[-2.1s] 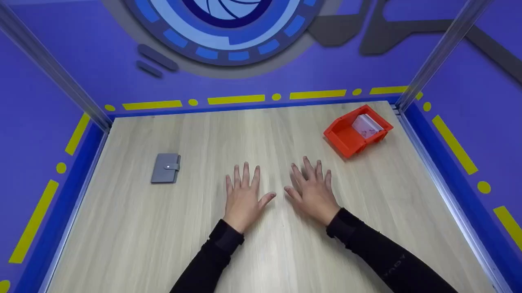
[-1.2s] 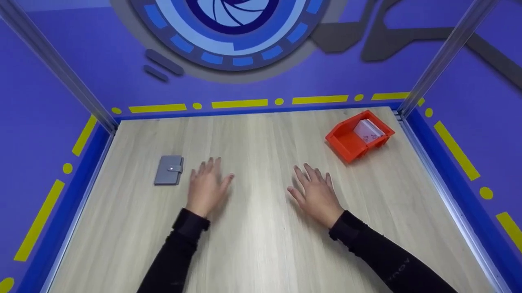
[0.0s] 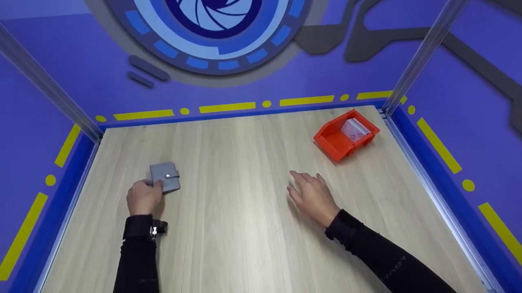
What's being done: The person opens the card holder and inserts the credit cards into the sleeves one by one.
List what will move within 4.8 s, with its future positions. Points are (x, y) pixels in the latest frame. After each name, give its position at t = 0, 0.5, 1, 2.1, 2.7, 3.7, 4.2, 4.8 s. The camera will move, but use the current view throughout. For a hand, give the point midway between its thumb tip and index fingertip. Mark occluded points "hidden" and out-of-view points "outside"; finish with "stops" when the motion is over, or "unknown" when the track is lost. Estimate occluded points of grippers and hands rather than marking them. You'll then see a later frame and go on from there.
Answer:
gray card holder: (165, 177) (189, 167) (229, 161) (274, 180) (273, 180) (271, 179) (272, 181) (272, 185)
left hand: (162, 186) (185, 173) (223, 168) (273, 192) (273, 193) (269, 190) stops
right hand: (293, 183) (295, 181) (291, 179) (283, 190) (287, 192) (295, 183) (290, 177) (286, 185)

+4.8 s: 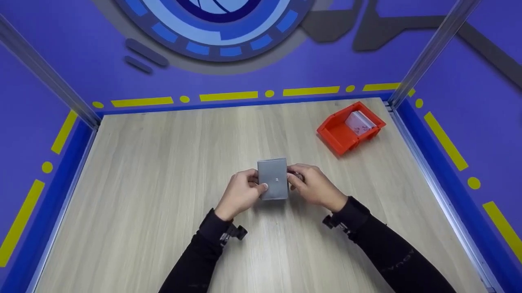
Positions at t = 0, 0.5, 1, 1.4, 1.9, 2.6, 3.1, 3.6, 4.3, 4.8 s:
gray card holder: (273, 179) (273, 180) (275, 181) (277, 180) (277, 179) (270, 189) stops
left hand: (269, 186) (270, 188) (272, 186) (278, 186) (264, 182) (249, 192) (246, 194) stops
right hand: (288, 179) (288, 182) (289, 182) (292, 182) (297, 180) (294, 190) (296, 191) (296, 188) (287, 181) (286, 181)

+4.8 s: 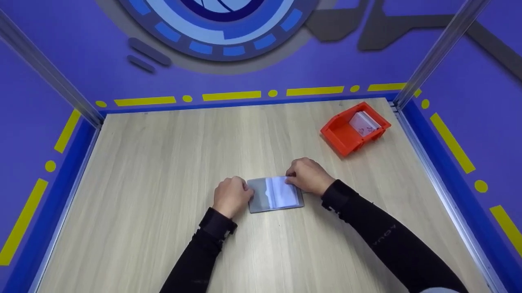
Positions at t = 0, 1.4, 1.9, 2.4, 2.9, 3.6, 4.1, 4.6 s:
right hand: (289, 182) (280, 178) (267, 183) (271, 187) (270, 181) (324, 134) (358, 121) (368, 122)

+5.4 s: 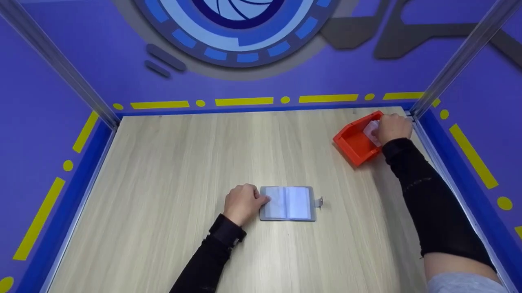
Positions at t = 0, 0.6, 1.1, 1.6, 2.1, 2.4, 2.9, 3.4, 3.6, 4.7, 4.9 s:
pale pink patterned card: (373, 132) (372, 131) (373, 130) (356, 126) (320, 148) (303, 169) (292, 195) (290, 199) (289, 200) (282, 202) (282, 201)
right hand: (381, 133) (381, 129) (380, 131) (362, 130) (327, 150) (310, 172) (302, 196) (299, 201) (298, 202) (292, 203) (292, 204)

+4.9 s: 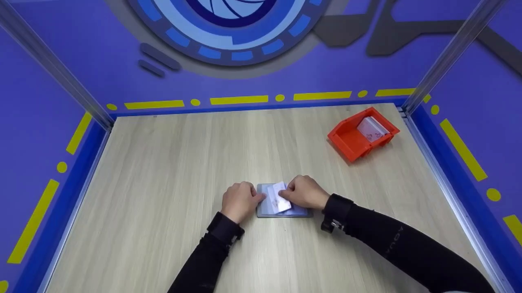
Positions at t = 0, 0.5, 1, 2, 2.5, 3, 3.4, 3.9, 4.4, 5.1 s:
right hand: (289, 200) (291, 199) (292, 200) (284, 203) (282, 203) (290, 191) (299, 186) (300, 190) (296, 189) (296, 189)

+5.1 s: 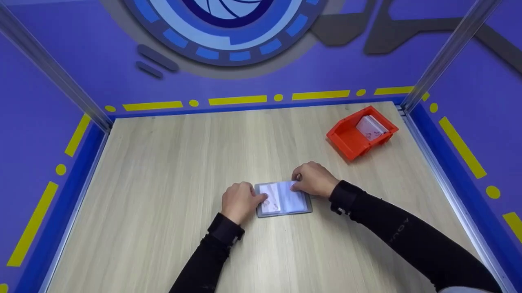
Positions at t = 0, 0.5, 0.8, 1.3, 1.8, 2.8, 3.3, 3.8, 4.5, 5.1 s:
right hand: (295, 189) (296, 190) (296, 188) (288, 185) (276, 187) (272, 190) (274, 191) (288, 168) (342, 131) (371, 131)

